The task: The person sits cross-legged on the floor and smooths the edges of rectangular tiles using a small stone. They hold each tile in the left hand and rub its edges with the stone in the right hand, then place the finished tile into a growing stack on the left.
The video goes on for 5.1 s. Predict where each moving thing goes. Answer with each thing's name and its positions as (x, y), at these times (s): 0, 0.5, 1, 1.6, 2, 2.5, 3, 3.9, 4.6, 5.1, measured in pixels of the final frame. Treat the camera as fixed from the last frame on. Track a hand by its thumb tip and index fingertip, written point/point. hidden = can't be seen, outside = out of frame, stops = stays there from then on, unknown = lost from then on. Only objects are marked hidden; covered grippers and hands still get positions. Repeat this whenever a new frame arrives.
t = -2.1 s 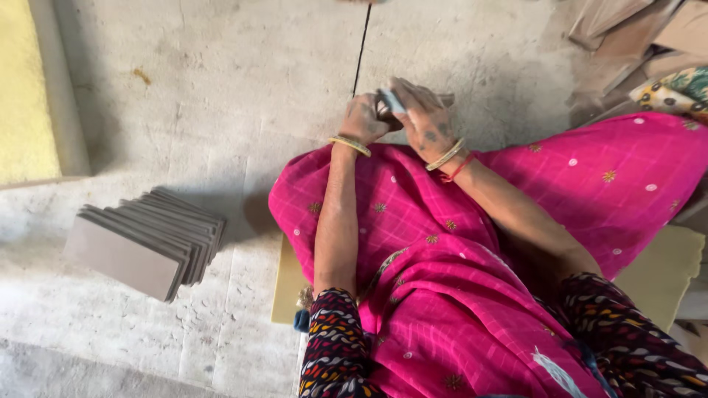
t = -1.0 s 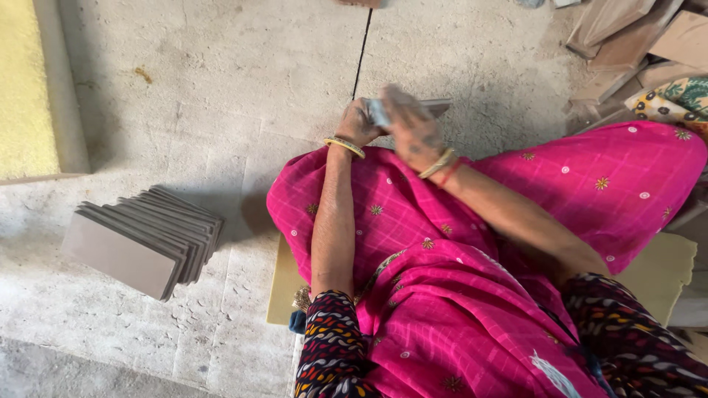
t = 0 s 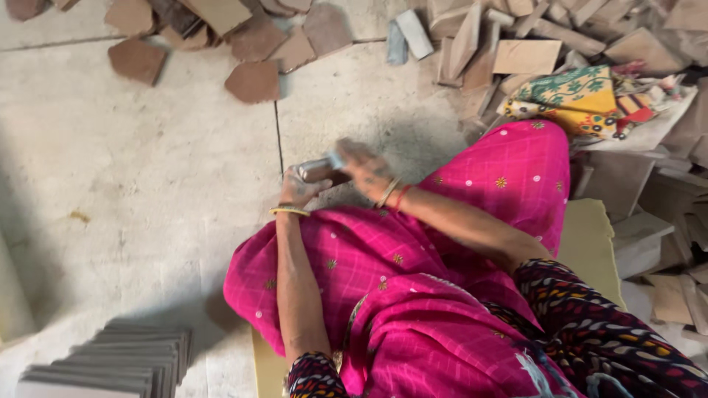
small bunch of brown rectangular tiles: (331, 170) (337, 170) (348, 170) (339, 169) (343, 168) (334, 173) (337, 174) (337, 179) stops
small blue-grey sanding stone: (338, 160) (324, 173) (319, 179) (379, 150) (380, 148) (322, 164) (362, 160) (367, 158) (308, 187) (300, 193)
left hand: (332, 181)/(326, 173) (326, 181)/(330, 170) (345, 183)/(320, 149) (331, 179)/(310, 163) (333, 178)/(309, 162) (335, 181)/(331, 168) (334, 184)/(331, 166) (330, 193)/(309, 175) (328, 191)/(324, 177) (330, 194)/(328, 183)
right hand: (348, 165)/(333, 143) (332, 172)/(312, 153) (331, 179)/(313, 162) (383, 152)/(379, 145) (379, 151)/(382, 144) (331, 167)/(333, 165) (355, 159)/(361, 159) (364, 159)/(366, 155) (316, 187)/(313, 184) (311, 191)/(309, 191)

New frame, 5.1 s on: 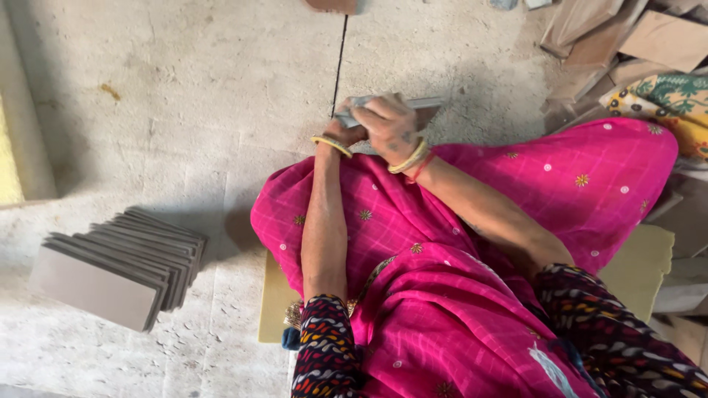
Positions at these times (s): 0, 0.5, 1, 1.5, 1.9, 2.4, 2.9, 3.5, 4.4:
small bunch of brown rectangular tiles: (396, 114) (391, 113) (398, 113) (397, 113) (383, 120) (383, 120) (407, 119) (410, 124) (423, 124)
small blue-grey sanding stone: (352, 114) (448, 106) (441, 107) (422, 106) (450, 110) (452, 106) (443, 107) (481, 98) (433, 122)
left hand: (381, 126)/(382, 113) (379, 125)/(373, 97) (386, 125)/(368, 98) (386, 127)/(387, 105) (367, 126)/(362, 103) (411, 122)/(408, 100) (411, 123)/(401, 106) (410, 126)/(398, 108) (416, 125)/(409, 119)
right hand: (365, 115)/(362, 115) (456, 110)/(453, 102) (450, 108)/(444, 101) (423, 102)/(424, 103) (452, 116)/(454, 106) (448, 109)/(455, 102) (458, 108)/(451, 100) (476, 98)/(481, 93) (423, 124)/(420, 105)

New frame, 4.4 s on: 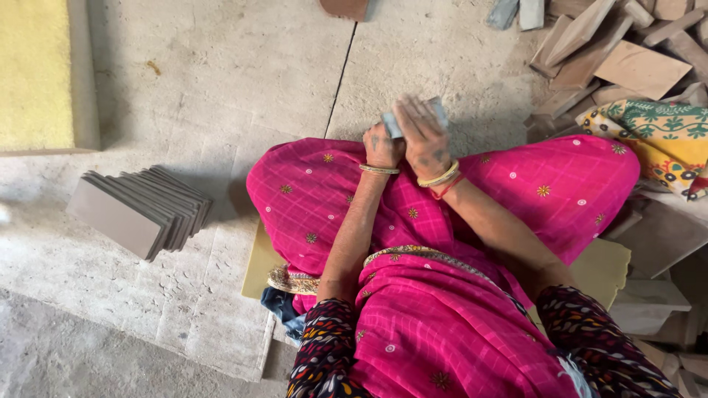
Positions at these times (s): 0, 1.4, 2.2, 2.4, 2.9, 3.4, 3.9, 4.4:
small bunch of brown rectangular tiles: (409, 123) (408, 125) (401, 123) (408, 127) (406, 125) (392, 119) (407, 115) (406, 118)
small blue-grey sanding stone: (412, 118) (404, 130) (423, 114) (402, 120) (396, 121) (447, 102) (424, 115) (444, 115)
left hand: (404, 123)/(397, 117) (421, 138)/(410, 129) (402, 136)/(389, 123) (411, 141)/(402, 131) (406, 139)/(399, 122) (401, 131)/(382, 114) (406, 138)/(395, 121) (407, 132)/(396, 113)
right hand: (404, 120)/(401, 102) (426, 138)/(409, 105) (437, 129)/(427, 96) (421, 122)/(407, 96) (415, 124)/(402, 97) (441, 106)/(449, 97) (426, 107)/(424, 111) (447, 115)/(447, 107)

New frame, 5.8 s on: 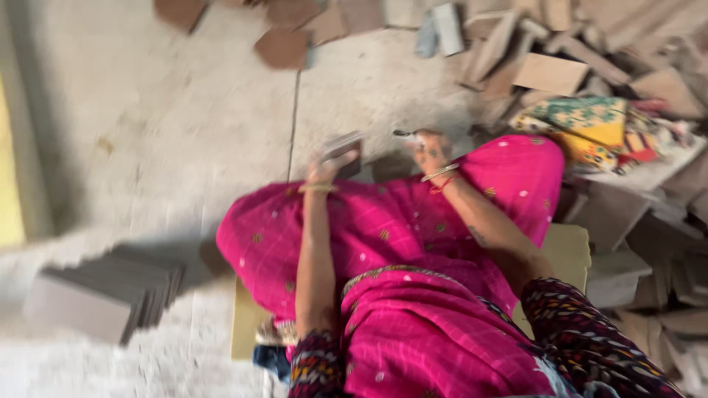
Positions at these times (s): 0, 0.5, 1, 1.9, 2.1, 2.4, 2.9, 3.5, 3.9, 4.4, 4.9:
small bunch of brown rectangular tiles: (343, 155) (336, 153) (328, 158) (342, 160) (340, 163) (341, 164) (340, 164) (347, 159) (342, 162) stops
small blue-grey sanding stone: (408, 136) (399, 139) (358, 151) (375, 138) (356, 146) (351, 149) (352, 147) (344, 158) (349, 155) (354, 148) (353, 144)
left hand: (356, 153)/(348, 138) (318, 160)/(309, 143) (317, 164)/(305, 145) (337, 174)/(330, 159) (341, 181)/(336, 160) (341, 181)/(336, 164) (342, 182)/(333, 164) (338, 182)/(335, 170) (341, 181)/(333, 161) stops
right hand: (412, 140)/(412, 135) (395, 145)/(402, 140) (355, 150)/(354, 147) (385, 142)/(377, 132) (368, 150)/(351, 132) (364, 149)/(349, 133) (365, 148)/(348, 130) (349, 161)/(328, 146) (362, 151)/(340, 135) (369, 147)/(349, 130) (364, 147)/(353, 129)

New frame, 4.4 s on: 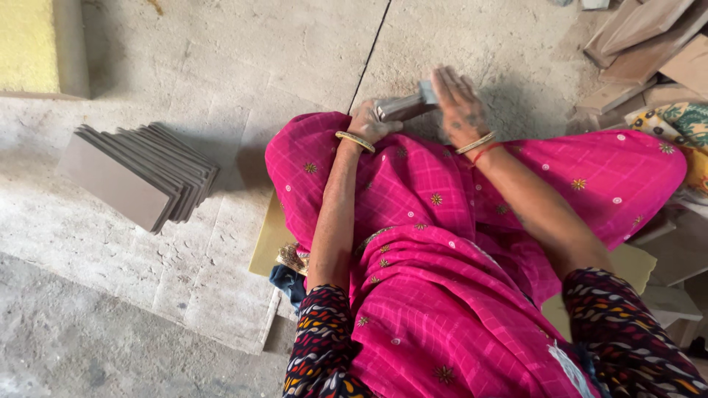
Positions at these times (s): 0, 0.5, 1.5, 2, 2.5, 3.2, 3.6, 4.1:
small bunch of brown rectangular tiles: (412, 104) (407, 104) (395, 100) (404, 102) (400, 99) (387, 99) (397, 101) (382, 99)
small blue-grey sanding stone: (430, 91) (429, 85) (377, 117) (391, 113) (419, 92) (411, 84) (383, 96) (405, 97)
left hand: (402, 126)/(403, 102) (401, 125)/(402, 101) (405, 124)/(407, 96) (401, 120)/(413, 99) (416, 116)/(417, 90) (395, 112)/(389, 88) (392, 112)/(385, 95) (386, 111)/(380, 98)
right hand: (447, 94)/(433, 68) (441, 92)/(436, 67) (392, 122)/(383, 94) (413, 110)/(398, 85) (428, 101)/(428, 75) (410, 96)/(409, 70) (394, 106)/(392, 75) (420, 106)/(416, 80)

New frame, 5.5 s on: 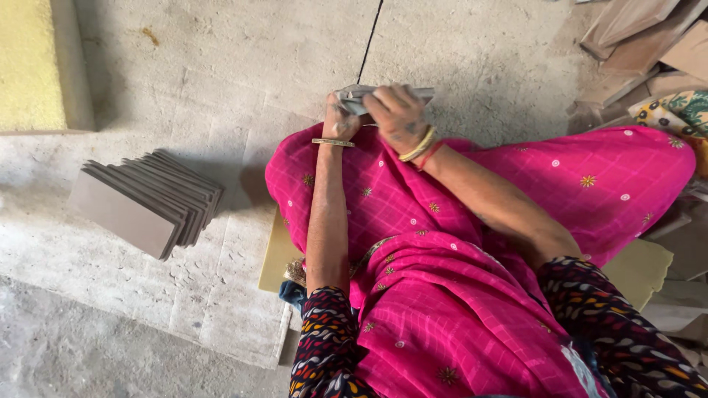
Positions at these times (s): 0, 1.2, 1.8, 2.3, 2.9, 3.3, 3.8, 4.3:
small bunch of brown rectangular tiles: (385, 102) (386, 91) (383, 104) (388, 86) (388, 85) (386, 92) (380, 94) (408, 56)
small blue-grey sanding stone: (356, 105) (466, 91) (385, 105) (365, 92) (357, 82) (368, 75) (384, 65) (398, 68)
left hand: (375, 109)/(376, 90) (385, 84)/(368, 68) (329, 72)/(369, 64) (324, 77)/(360, 67) (324, 80)/(366, 58) (321, 82)/(359, 72) (338, 80)/(365, 60) (376, 61)/(379, 52)
right hand: (378, 104)/(375, 100) (459, 97)/(467, 91) (378, 115)/(387, 71) (362, 101)/(372, 76) (349, 91)/(360, 52) (365, 79)/(381, 48) (373, 69)/(395, 37) (398, 73)/(397, 51)

